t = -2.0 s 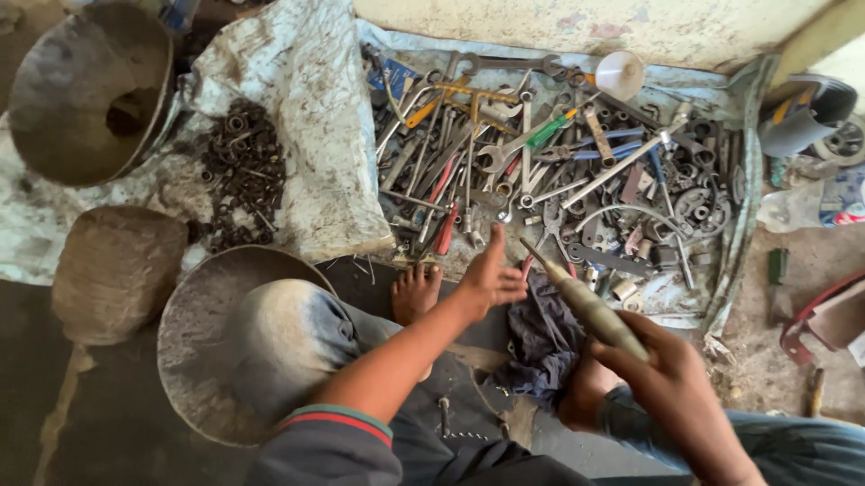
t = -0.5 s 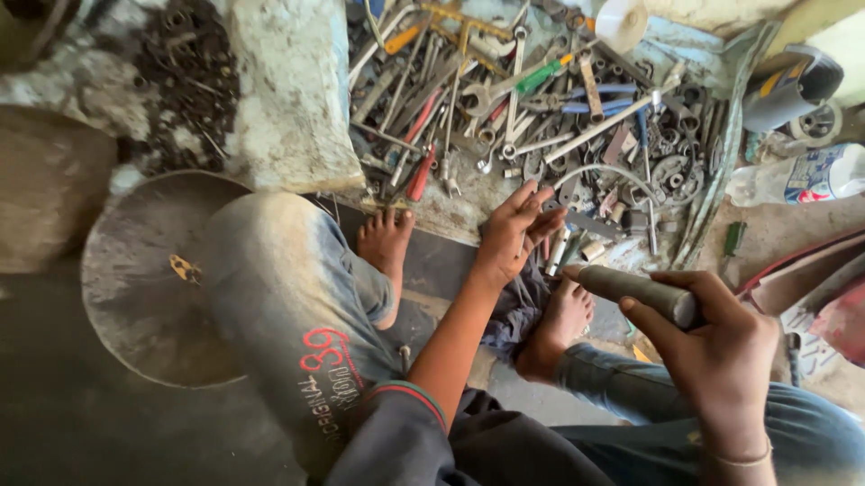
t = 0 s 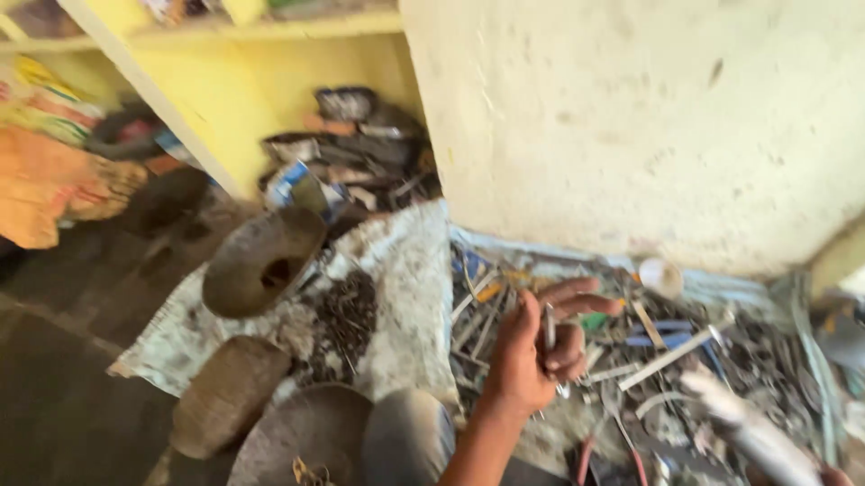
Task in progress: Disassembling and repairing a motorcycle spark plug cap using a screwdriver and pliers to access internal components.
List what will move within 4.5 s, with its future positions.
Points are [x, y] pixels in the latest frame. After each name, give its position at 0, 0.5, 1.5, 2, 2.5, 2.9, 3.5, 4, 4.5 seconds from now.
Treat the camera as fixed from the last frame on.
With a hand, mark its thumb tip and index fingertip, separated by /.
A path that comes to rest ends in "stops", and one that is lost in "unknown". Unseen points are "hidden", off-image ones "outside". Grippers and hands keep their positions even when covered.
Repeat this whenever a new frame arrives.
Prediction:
cylindrical metal impact driver: hidden hidden [650, 472] [653, 483] outside outside outside outside outside
slim steel screwdriver bit: [550, 332] [529, 335] [585, 359] [598, 344] [623, 375] [645, 425] [651, 436] [461, 344] [587, 377]
left hand: [529, 301]/[587, 289] [512, 318]/[560, 293] [573, 334]/[588, 325] [581, 314]/[583, 288] [609, 356]/[614, 325] [624, 409]/[635, 387] [641, 434]/[658, 440] [444, 341]/[456, 326] [572, 360]/[582, 343]

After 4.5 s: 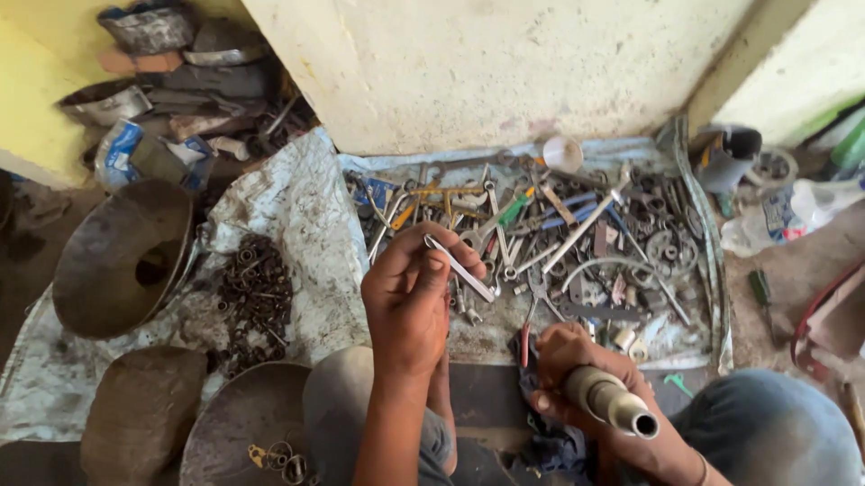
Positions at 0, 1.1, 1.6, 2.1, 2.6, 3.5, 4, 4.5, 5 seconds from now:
cylindrical metal impact driver: [605, 400] [578, 471] [531, 463] [456, 449] [447, 449] [446, 459] [464, 460] [474, 439] [532, 334]
slim steel screwdriver bit: [459, 269] [533, 242] [479, 255] [376, 264] [372, 272] [384, 277] [399, 271] [415, 268] [382, 277]
left hand: [439, 256]/[448, 234] [521, 225]/[526, 215] [470, 237]/[472, 222] [354, 251]/[358, 233] [347, 262]/[351, 246] [359, 265]/[363, 248] [385, 254]/[384, 240] [401, 249]/[401, 235] [354, 264]/[356, 234]
right hand: [530, 401]/[553, 388] [529, 485]/[538, 457] [491, 481]/[486, 456] [426, 482]/[411, 454] outside/[420, 461] outside/[415, 467] outside/[423, 460] outside/[431, 450] [499, 366]/[503, 330]

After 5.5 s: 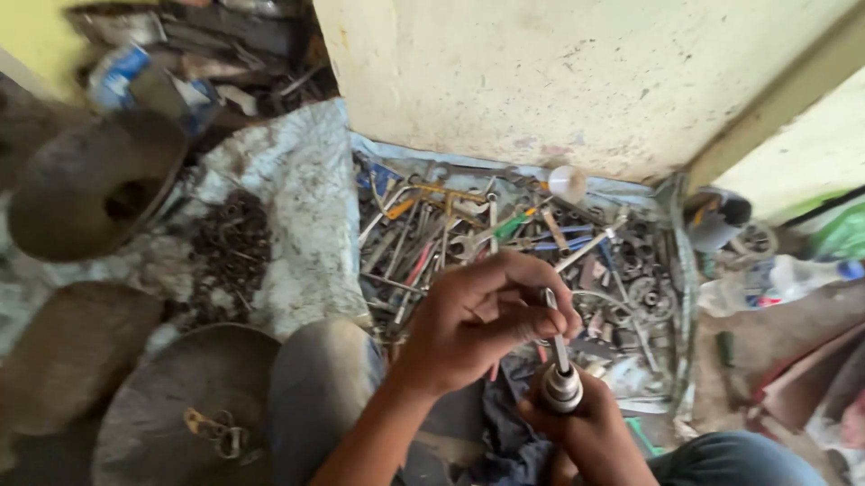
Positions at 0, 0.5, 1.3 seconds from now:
cylindrical metal impact driver: [562, 389] [546, 376] [555, 368]
left hand: [551, 323]/[557, 294] [568, 336]/[563, 321] [567, 311]/[562, 298]
right hand: [523, 409]/[537, 397] [518, 405]/[523, 365] [525, 387]/[535, 365]

